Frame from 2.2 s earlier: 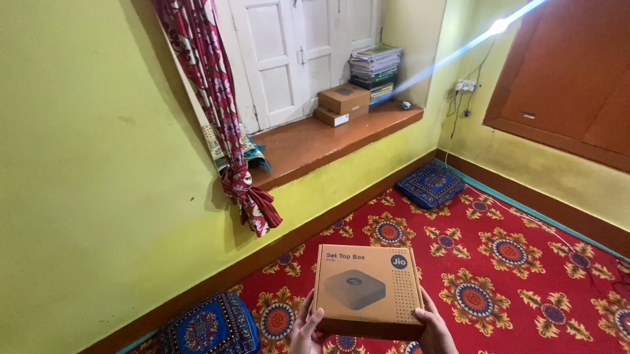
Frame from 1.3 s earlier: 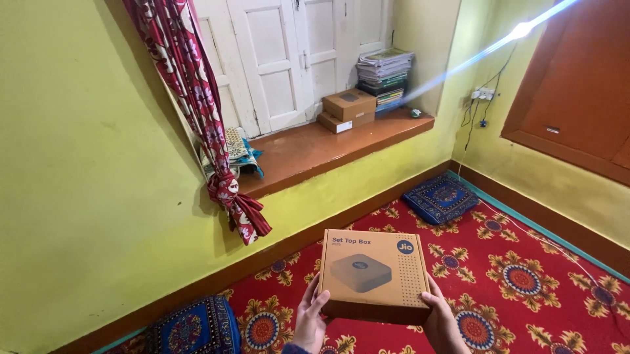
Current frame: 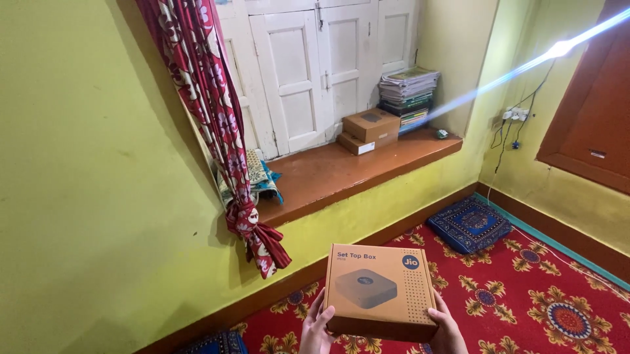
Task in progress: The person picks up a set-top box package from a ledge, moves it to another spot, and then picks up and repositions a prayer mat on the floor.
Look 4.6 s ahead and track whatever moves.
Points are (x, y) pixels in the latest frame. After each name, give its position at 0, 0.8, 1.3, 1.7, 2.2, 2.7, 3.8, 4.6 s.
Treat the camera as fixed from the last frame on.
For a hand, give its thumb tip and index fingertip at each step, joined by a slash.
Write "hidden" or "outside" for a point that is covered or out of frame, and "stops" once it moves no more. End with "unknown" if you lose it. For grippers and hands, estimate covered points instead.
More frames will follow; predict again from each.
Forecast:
brown Jio set-top box package: (379, 289) (365, 273) (383, 253) (411, 236) (432, 233) (427, 226) (394, 205) (404, 186)
left hand: (331, 305)/(325, 288) (320, 286)/(317, 272) (341, 265)/(335, 253) (373, 251)/(361, 239) (396, 248)/(382, 238) (392, 238)/(379, 229) (361, 212)/(355, 206) (377, 190)/(369, 189)
right hand: (429, 304)/(428, 287) (411, 288)/(414, 276) (428, 267)/(426, 252) (457, 248)/(448, 234) (479, 244)/(468, 231) (472, 238)/(462, 226) (430, 215)/(428, 207) (438, 193)/(435, 188)

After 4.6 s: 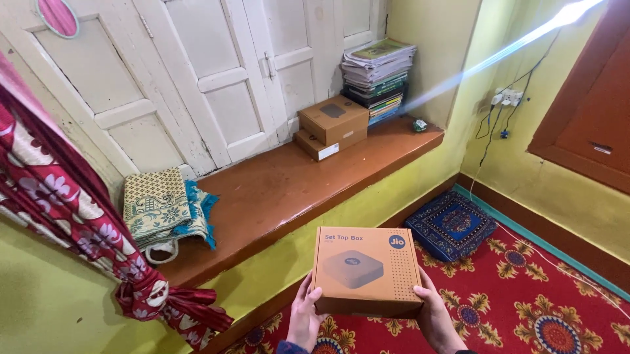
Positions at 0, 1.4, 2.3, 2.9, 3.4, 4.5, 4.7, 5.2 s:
brown Jio set-top box package: (365, 268) (386, 222) (349, 185) (354, 174) (372, 159) (386, 148) (380, 147) (356, 140)
left hand: (320, 287)/(312, 270) (348, 237)/(338, 225) (313, 194)/(308, 190) (321, 183)/(315, 178) (343, 170)/(333, 165) (359, 159)/(347, 156) (354, 157)/(343, 154) (330, 149)/(321, 147)
right hand: (417, 287)/(412, 264) (432, 234)/(428, 220) (387, 194)/(389, 185) (391, 182)/(392, 174) (410, 164)/(407, 157) (420, 152)/(416, 147) (414, 152)/(410, 147) (388, 145)/(386, 139)

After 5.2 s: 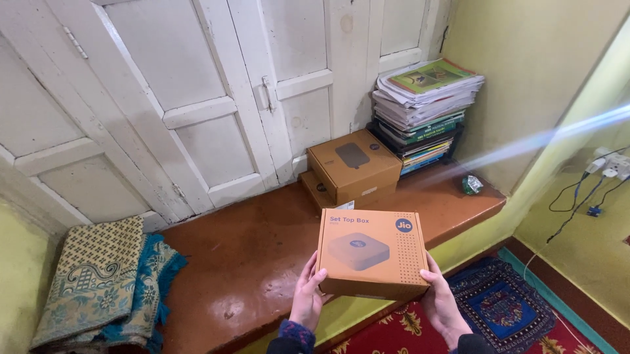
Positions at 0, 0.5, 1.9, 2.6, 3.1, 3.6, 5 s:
brown Jio set-top box package: (371, 252) (349, 235) (352, 223) (373, 212) (397, 202) (410, 198) (361, 175)
left hand: (324, 270)/(316, 251) (302, 250)/(299, 235) (307, 238)/(303, 224) (331, 228)/(323, 216) (359, 217)/(347, 207) (376, 214)/(361, 205) (330, 188)/(321, 183)
right hand: (423, 274)/(420, 249) (396, 256)/(396, 236) (399, 241)/(401, 222) (420, 228)/(416, 211) (444, 216)/(439, 201) (456, 210)/(448, 196) (401, 182)/(397, 173)

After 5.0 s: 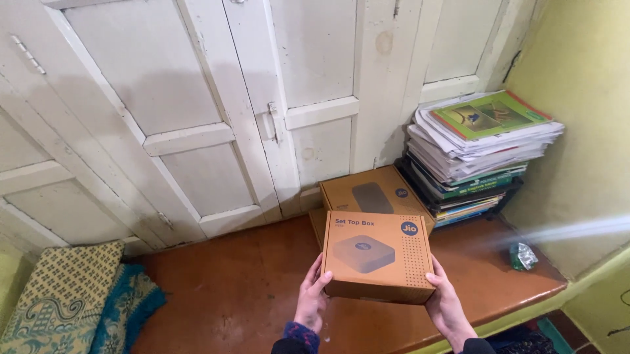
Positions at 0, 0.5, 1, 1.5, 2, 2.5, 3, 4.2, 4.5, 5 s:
brown Jio set-top box package: (376, 254) (356, 237) (357, 231) (371, 211) (381, 202) (381, 198) (377, 190) (368, 175) stops
left hand: (331, 273)/(322, 254) (311, 250)/(306, 235) (313, 244)/(308, 231) (332, 224)/(323, 213) (347, 214)/(336, 205) (349, 211)/(336, 204) (347, 204)/(334, 197) (342, 187)/(329, 186) stops
right hand: (429, 276)/(425, 252) (402, 256)/(403, 236) (402, 248)/(402, 229) (416, 221)/(414, 207) (426, 211)/(422, 197) (426, 206)/(421, 194) (420, 198)/(414, 185) (407, 174)/(399, 166) stops

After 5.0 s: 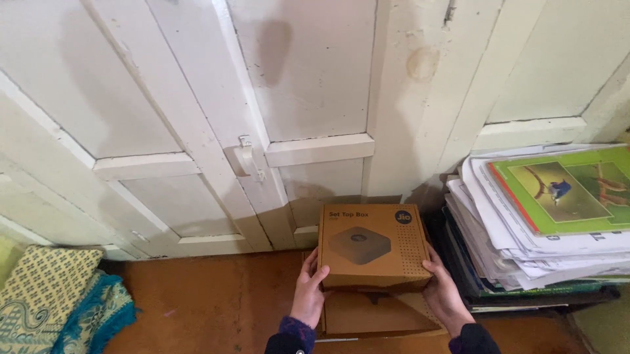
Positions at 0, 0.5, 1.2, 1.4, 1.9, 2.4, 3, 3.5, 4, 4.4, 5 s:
brown Jio set-top box package: (373, 245) (378, 247) (394, 257) (397, 256) (395, 254) (399, 254) (399, 254) (399, 254) (394, 255) (398, 243) (396, 236)
left hand: (327, 266)/(319, 249) (334, 267)/(326, 251) (352, 287)/(338, 268) (362, 284)/(342, 264) (368, 295)/(336, 253) (304, 323)/(278, 311) (331, 352)/(297, 330) (328, 338)/(289, 298) (379, 301)/(341, 247) (378, 282)/(345, 237) (376, 275)/(347, 231)
right hand: (424, 261)/(418, 240) (435, 264)/(427, 243) (459, 269)/(447, 242) (456, 268)/(449, 241) (445, 292)/(455, 258) (449, 343)/(462, 330) (444, 333)/(459, 318) (475, 323)/(475, 314) (442, 292)/(457, 258) (444, 279)/(460, 250) (440, 271)/(459, 249)

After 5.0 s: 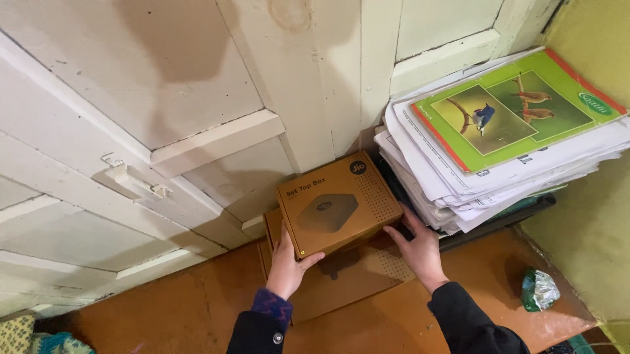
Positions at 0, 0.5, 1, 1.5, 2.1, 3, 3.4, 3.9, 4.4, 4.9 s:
left hand: (325, 254)/(287, 216) (321, 254)/(282, 221) (320, 251)/(283, 223) (320, 255)/(290, 233) (320, 256)/(289, 235) (317, 273)/(295, 246) (327, 280)/(294, 248) (328, 283)/(294, 248) (331, 285)/(303, 256) (327, 313)/(308, 277)
right hand: (387, 230)/(401, 202) (380, 227)/(398, 196) (382, 227)/(399, 196) (377, 228)/(397, 197) (372, 231)/(401, 199) (381, 235)/(402, 217) (387, 238)/(403, 216) (407, 247)/(407, 214) (410, 253)/(406, 215) (410, 294)/(407, 257)

